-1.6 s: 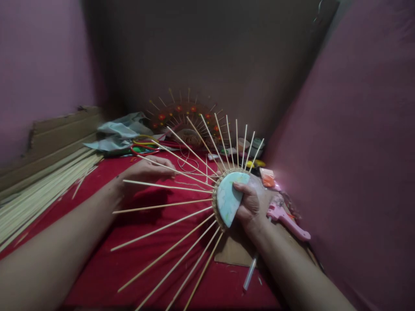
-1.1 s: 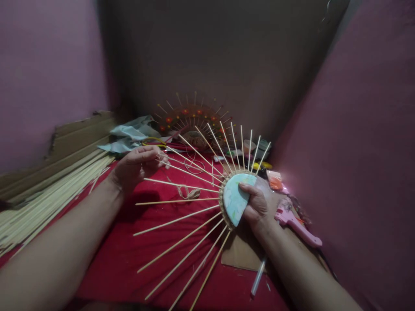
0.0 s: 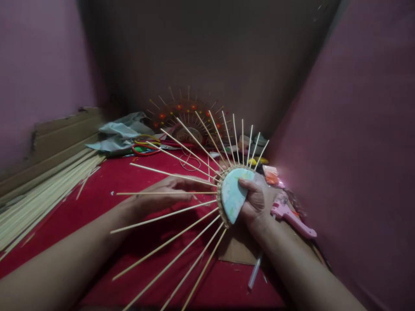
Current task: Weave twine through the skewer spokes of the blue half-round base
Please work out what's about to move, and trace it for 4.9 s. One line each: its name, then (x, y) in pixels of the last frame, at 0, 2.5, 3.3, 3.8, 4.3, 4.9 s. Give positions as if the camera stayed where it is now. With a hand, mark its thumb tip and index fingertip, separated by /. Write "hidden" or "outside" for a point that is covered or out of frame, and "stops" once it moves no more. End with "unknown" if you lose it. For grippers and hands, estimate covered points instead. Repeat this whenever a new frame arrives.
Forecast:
blue half-round base with skewer spokes: (233, 193) (225, 200) (237, 187) (241, 182) (242, 183) (235, 187)
tan twine: (195, 195) hidden (181, 191) (174, 190) (182, 192) (197, 203)
right hand: (238, 183)/(237, 174) (230, 192)/(227, 182) (241, 179)/(240, 169) (244, 176)/(247, 166) (246, 175)/(246, 166) (239, 179)/(239, 171)

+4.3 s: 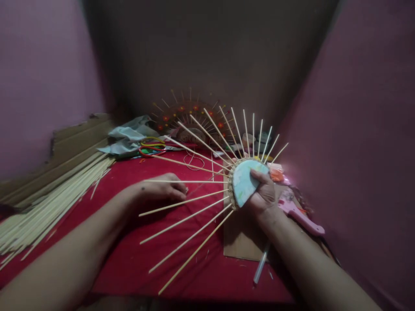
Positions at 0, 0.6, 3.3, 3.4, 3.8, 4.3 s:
blue half-round base with skewer spokes: (244, 180) (238, 185) (244, 174) (245, 173) (248, 170) (251, 169)
tan twine: (186, 190) (201, 200) (185, 187) (184, 186) (174, 187) (164, 183)
left hand: (186, 197)/(179, 203) (207, 195)/(218, 191) (180, 179)/(182, 184) (175, 176)/(181, 181) (163, 176)/(164, 177) (162, 181)/(157, 185)
right hand: (249, 172)/(249, 163) (242, 177)/(242, 168) (240, 174)/(243, 166) (241, 173)/(246, 165) (243, 170)/(250, 160) (245, 168)/(251, 160)

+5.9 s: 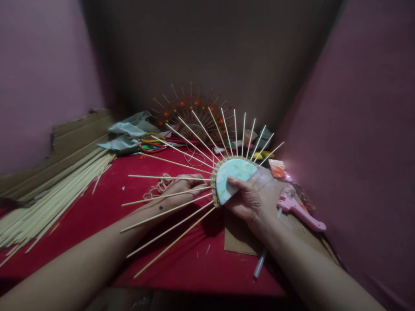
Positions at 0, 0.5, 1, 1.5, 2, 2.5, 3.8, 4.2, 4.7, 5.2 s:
blue half-round base with skewer spokes: (231, 177) (235, 175) (240, 172) (247, 168) (247, 166) (241, 156) (230, 152) (228, 156) (223, 159) (226, 159)
tan twine: hidden (160, 184) (164, 182) (169, 179) (161, 185) hidden (182, 184) (188, 199) (183, 197) (179, 201)
right hand: (228, 179)/(229, 168) (231, 178)/(233, 168) (236, 174)/(239, 164) (242, 168)/(244, 160) (243, 166)/(246, 158) (233, 155)/(238, 149) (226, 150)/(230, 139) (222, 154)/(224, 147) (208, 164)/(206, 159) (211, 163)/(215, 160)

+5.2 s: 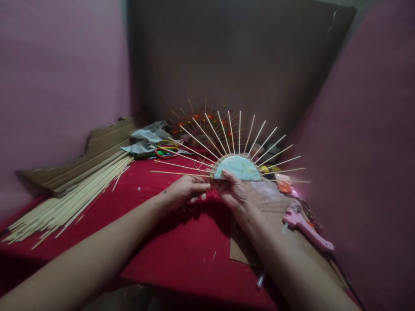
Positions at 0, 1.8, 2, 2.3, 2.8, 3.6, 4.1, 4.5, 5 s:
blue half-round base with skewer spokes: (236, 168) (223, 174) (223, 174) (221, 175) (226, 174) (231, 172) (222, 174) (214, 179) (223, 176)
tan twine: (191, 205) (191, 180) (189, 175) (188, 174) (167, 186) (164, 188) (162, 188) (183, 170) (162, 188)
left hand: (212, 186)/(211, 195) (187, 170)/(186, 172) (183, 166)/(182, 169) (180, 164)/(179, 166) (177, 163)/(174, 164) (148, 164)/(146, 166) (171, 159)/(170, 159) (181, 162)/(179, 162) (171, 162)/(170, 163)
right hand: (222, 172)/(226, 169) (214, 184)/(212, 174) (213, 183)/(212, 173) (212, 185)/(210, 174) (215, 181)/(217, 173) (219, 179)/(223, 173) (215, 184)/(212, 172) (209, 191)/(199, 183) (212, 185)/(207, 178)

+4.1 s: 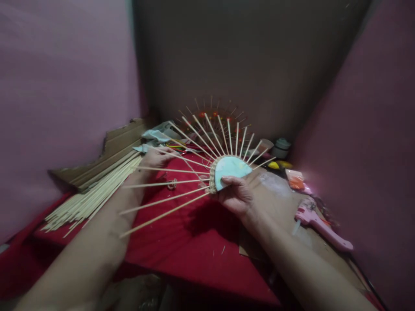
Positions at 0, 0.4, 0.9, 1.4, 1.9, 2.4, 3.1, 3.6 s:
blue half-round base with skewer spokes: (230, 170) (221, 175) (230, 171) (235, 170) (226, 174) (219, 178) (224, 176) (230, 174)
tan twine: (172, 184) (191, 167) (172, 184) (170, 183) (172, 183) (192, 167) (172, 184) (170, 182)
left hand: (179, 156)/(178, 156) (189, 159)/(187, 160) (180, 160)/(178, 161) (161, 156)/(159, 158) (183, 158)/(181, 160) (193, 164)/(190, 166) (182, 157)/(181, 159) (163, 158)/(163, 157)
right hand: (222, 180)/(219, 168) (216, 187)/(207, 179) (220, 181)/(214, 174) (222, 177)/(221, 172) (219, 185)/(215, 179) (215, 181)/(207, 180) (218, 188)/(212, 175) (222, 183)/(218, 172)

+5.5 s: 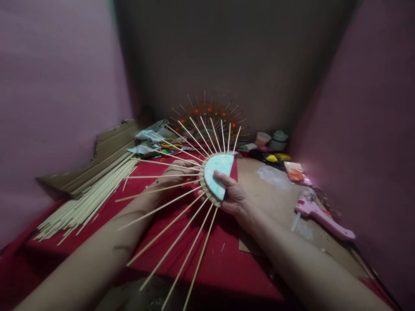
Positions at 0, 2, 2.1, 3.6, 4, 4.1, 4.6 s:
blue half-round base with skewer spokes: (217, 174) (221, 177) (221, 178) (213, 185) (213, 184) (213, 183) (221, 174)
tan twine: (193, 175) (173, 183) (173, 183) (192, 174) (192, 169) (191, 166) (190, 157)
left hand: (205, 171)/(205, 173) (158, 148)/(154, 155) (157, 148)/(153, 154) (192, 169)/(187, 171) unknown
right hand: (214, 171)/(207, 172) (216, 178)/(215, 172) (217, 178)/(215, 172) (214, 187)/(206, 180) (212, 189)/(207, 181) (210, 190)/(205, 180) (215, 178)/(215, 167)

